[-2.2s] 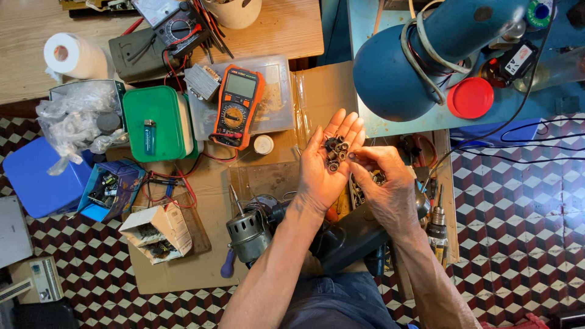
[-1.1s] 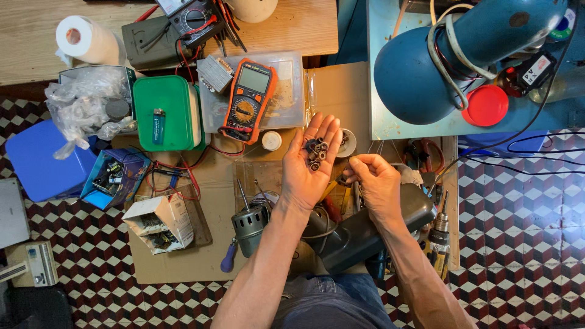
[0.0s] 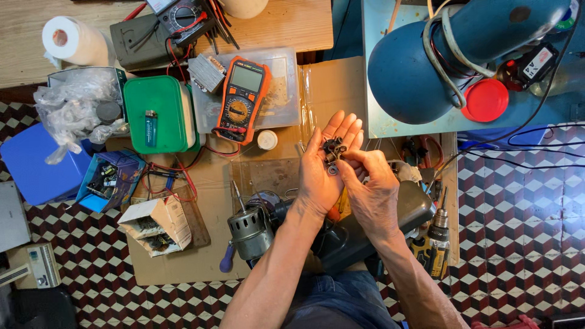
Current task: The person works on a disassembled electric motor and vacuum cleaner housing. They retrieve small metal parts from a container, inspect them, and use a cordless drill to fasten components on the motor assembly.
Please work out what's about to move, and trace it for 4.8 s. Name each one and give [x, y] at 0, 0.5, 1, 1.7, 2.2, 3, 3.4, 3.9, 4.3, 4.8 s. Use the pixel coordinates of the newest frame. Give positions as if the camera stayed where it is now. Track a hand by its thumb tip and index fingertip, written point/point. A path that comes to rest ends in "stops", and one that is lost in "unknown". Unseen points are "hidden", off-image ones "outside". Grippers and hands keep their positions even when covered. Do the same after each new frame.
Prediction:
handful of small metal washers and parts: [333, 154] [338, 155] [338, 151] [329, 159] [327, 160] [318, 168] [317, 169] [310, 168] stops
small reddish washer: hidden hidden [367, 154] hidden hidden hidden [414, 136] [401, 131] [391, 127] [388, 130]
left hand: [316, 128]/[342, 112] [323, 128]/[352, 114] [322, 126]/[346, 111] [313, 135]/[336, 124] [312, 137]/[334, 126] [303, 145]/[324, 136] [302, 145]/[324, 136] [296, 145]/[316, 134] stops
right hand: [340, 163]/[346, 154] [352, 159]/[354, 152] [373, 158]/[374, 155] [394, 148]/[400, 140] [399, 148]/[404, 146] [430, 133]/[423, 134] [430, 135]/[417, 135] [402, 136]/[401, 136] [407, 131]/[398, 125] [397, 127]/[391, 123]

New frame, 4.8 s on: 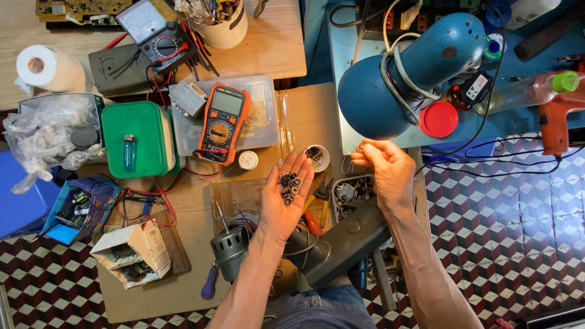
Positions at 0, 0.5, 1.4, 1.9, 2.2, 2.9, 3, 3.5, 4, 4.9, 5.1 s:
handful of small metal washers and parts: [290, 186] [291, 186] [320, 179] [322, 180] [323, 179] [328, 180] [328, 180] [334, 183] [331, 185] [325, 182] [326, 183]
small reddish washer: [360, 147] [355, 134] stops
left hand: [274, 166]/[294, 155] [275, 165]/[294, 153] [303, 153]/[332, 142] [308, 154]/[337, 146] [309, 152]/[338, 145] [316, 154]/[341, 149] [320, 155]/[342, 150] [340, 165]/[347, 159] [338, 162]/[346, 159] [326, 163]/[331, 159] [328, 164]/[332, 160]
right hand: [368, 145]/[362, 141] [375, 139]/[369, 139] [332, 181]/[336, 169] [331, 181]/[330, 169] [336, 178]/[337, 170] [358, 168]/[354, 166] [359, 166]/[354, 167] [360, 165]/[355, 163] [358, 165]/[356, 159] [354, 168]/[358, 162] [359, 166]/[363, 159]

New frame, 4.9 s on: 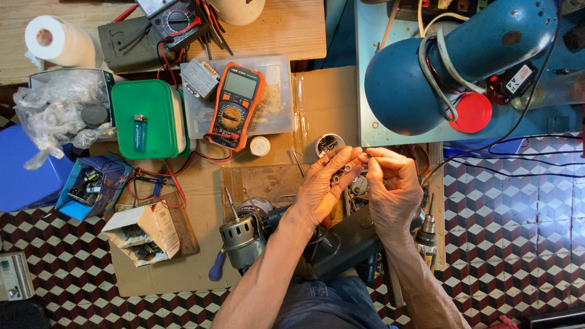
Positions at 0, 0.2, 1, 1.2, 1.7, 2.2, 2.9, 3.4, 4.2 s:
handful of small metal washers and parts: [339, 174] [340, 174] [335, 174] [333, 175] [332, 175] [331, 175] [328, 173] [334, 172] [322, 170]
small copper-brown washer: [365, 151] [371, 154] [384, 143] [384, 143] [385, 140] [384, 142] [385, 131] stops
small pale washer: hidden hidden hidden hidden hidden hidden hidden [346, 150] [368, 149]
left hand: [342, 154]/[347, 150] [343, 155]/[348, 151] [337, 154]/[344, 150] [335, 153]/[343, 150] [334, 152]/[342, 150] [333, 153]/[341, 151] [328, 152]/[337, 152] [334, 154]/[344, 151] [314, 143]/[335, 141]
right hand: [372, 161]/[377, 155] [377, 159]/[383, 152] [388, 150]/[383, 146] [390, 149]/[385, 144] [389, 149]/[386, 141] [388, 149]/[385, 143] [398, 134]/[391, 141] [348, 155]/[352, 151] [377, 148]/[375, 141]

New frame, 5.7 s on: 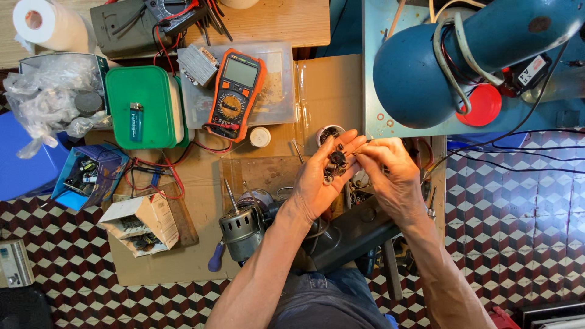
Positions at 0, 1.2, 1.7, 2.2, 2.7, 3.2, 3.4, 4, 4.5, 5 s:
thin dark metal washer: hidden [380, 148] [383, 150] [381, 148] [354, 155] [347, 149] stops
left hand: [328, 137]/[353, 133] [327, 134]/[351, 130] [329, 133]/[353, 129] [329, 135]/[353, 131] [323, 134]/[346, 124] [322, 136]/[346, 125] [322, 137]/[344, 127] stops
right hand: [361, 156]/[361, 148] [391, 151]/[379, 152] [394, 149]/[383, 152] [391, 149]/[383, 151] [361, 157]/[359, 155] [357, 158]/[357, 154] [353, 160]/[356, 158] [346, 167]/[348, 162] [354, 162]/[351, 165] [358, 161]/[351, 164]

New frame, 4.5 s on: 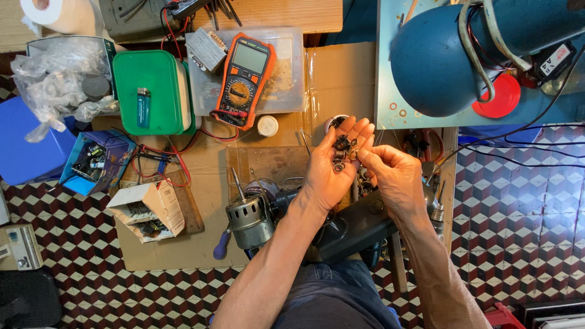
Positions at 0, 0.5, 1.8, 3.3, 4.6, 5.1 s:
left hand: [329, 127]/[353, 119] [328, 127]/[350, 119] [328, 124]/[352, 118] [325, 123]/[357, 114] [322, 125]/[356, 120] [316, 126]/[350, 118]
right hand: [363, 153]/[359, 156] [367, 152]/[359, 155] [360, 153]/[359, 152] [346, 173]/[347, 159] [346, 171]/[346, 160] [339, 173]/[344, 161]

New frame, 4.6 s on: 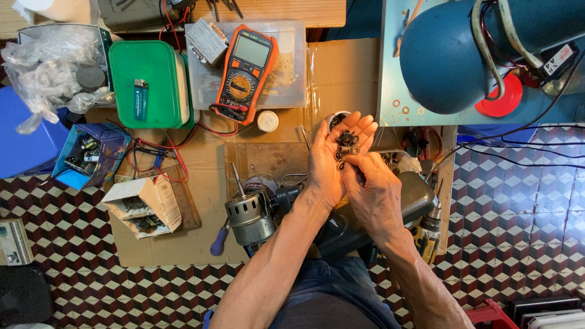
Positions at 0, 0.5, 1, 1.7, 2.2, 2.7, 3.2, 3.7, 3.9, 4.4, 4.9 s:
small brass washer: hidden hidden [341, 165] [356, 157] hidden hidden hidden hidden hidden hidden hidden
right hand: [348, 168]/[347, 157] [340, 170]/[345, 158] [340, 171]/[345, 161] [369, 159]/[362, 156] [357, 165]/[350, 154] [348, 166]/[348, 155] [351, 164]/[351, 159] [353, 165]/[351, 161] [353, 167]/[353, 162] [340, 164]/[345, 151] [346, 157]/[346, 152]

